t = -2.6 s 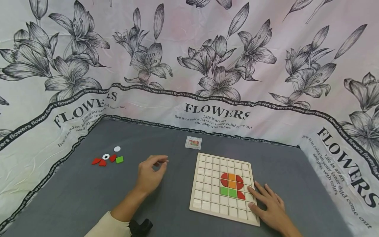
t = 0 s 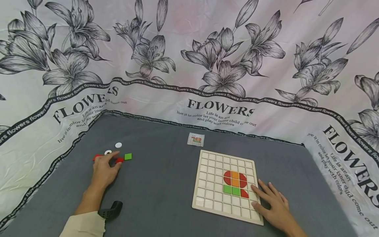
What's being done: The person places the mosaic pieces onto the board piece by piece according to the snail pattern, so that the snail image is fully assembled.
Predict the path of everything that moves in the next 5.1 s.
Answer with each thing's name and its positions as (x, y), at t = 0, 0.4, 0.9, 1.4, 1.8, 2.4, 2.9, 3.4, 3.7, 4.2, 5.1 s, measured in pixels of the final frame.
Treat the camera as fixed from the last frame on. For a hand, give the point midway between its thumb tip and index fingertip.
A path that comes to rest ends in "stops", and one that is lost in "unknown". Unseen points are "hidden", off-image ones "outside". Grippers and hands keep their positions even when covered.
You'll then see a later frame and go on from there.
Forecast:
red quarter-circle tile: (120, 160) (121, 160) (120, 160) (132, 157) (158, 159) (196, 174) (215, 183) (218, 187) stops
left hand: (125, 157) (129, 156) (128, 156) (139, 154) (165, 157) (203, 171) (222, 180) (226, 182) (224, 181) (223, 181) (158, 155)

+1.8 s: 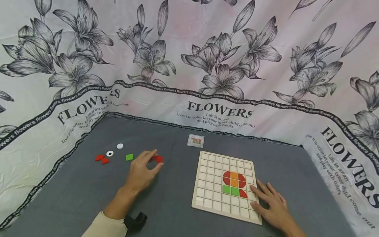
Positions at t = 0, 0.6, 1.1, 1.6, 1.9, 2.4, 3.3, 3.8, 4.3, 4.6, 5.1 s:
red quarter-circle tile: (159, 159) (195, 173) (214, 183) (217, 187) stops
green square tile: (130, 157) (130, 157) (130, 157) (130, 157) (130, 157) (130, 157) (130, 157) (130, 157) (130, 155) (132, 155) (145, 151)
left hand: (165, 157) (202, 171) (221, 180) (225, 182) (223, 181) (222, 181) (158, 155) (133, 152) (133, 155) (136, 155) (148, 150)

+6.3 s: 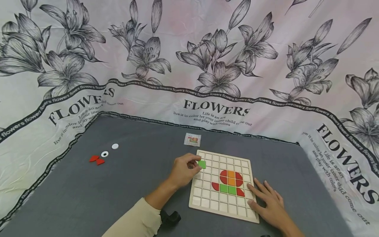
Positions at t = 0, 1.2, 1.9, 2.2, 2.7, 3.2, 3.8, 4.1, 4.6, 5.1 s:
green square tile: (202, 165) (215, 178) stops
red quarter-circle tile: (100, 162) (100, 162) (100, 162) (100, 162) (100, 162) (100, 161) (100, 161) (101, 161) (112, 156) (142, 150)
left hand: (206, 162) (216, 173) (201, 162) (177, 156) (140, 150) (106, 155) (104, 157) (105, 157) (117, 154) (146, 149)

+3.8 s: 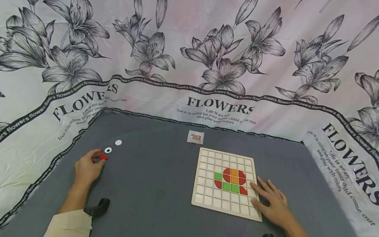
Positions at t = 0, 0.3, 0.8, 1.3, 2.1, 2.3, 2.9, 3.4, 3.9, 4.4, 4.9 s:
red quarter-circle tile: (104, 157) (105, 157) (116, 152) (145, 148) (187, 152) (197, 153) (213, 160) (217, 168) stops
left hand: (108, 154) (108, 154) (121, 150) (150, 146) (191, 149) (201, 151) (217, 158) (221, 163) (221, 162) (214, 156) (189, 149)

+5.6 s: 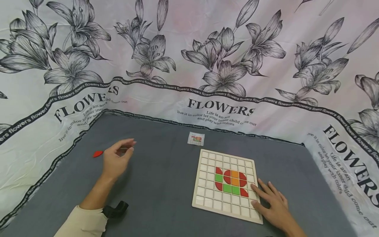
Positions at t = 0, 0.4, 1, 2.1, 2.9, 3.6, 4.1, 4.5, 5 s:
red quarter-circle tile: (98, 154) (98, 154) (98, 153) (103, 156) (112, 152) (148, 153) (177, 157) (196, 162) (208, 167)
left hand: (139, 144) (111, 143) (100, 151) (109, 153) (118, 151) (154, 152) (183, 156) (201, 161) (213, 165)

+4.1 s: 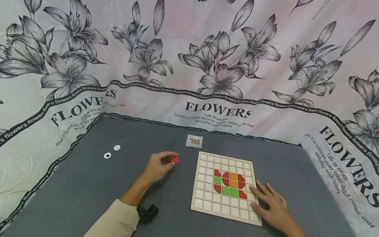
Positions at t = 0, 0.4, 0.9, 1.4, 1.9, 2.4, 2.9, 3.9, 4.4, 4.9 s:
red quarter-circle tile: (175, 159) (194, 165) (206, 170) (209, 171) stops
white disc with black dot: (107, 155) (107, 155) (107, 155) (107, 155) (107, 155) (107, 155) (107, 155) (110, 156) (115, 158) (119, 160)
left hand: (181, 159) (200, 163) (212, 167) (216, 167) (214, 167) (189, 153) (148, 146) (111, 154) (117, 155) (123, 156)

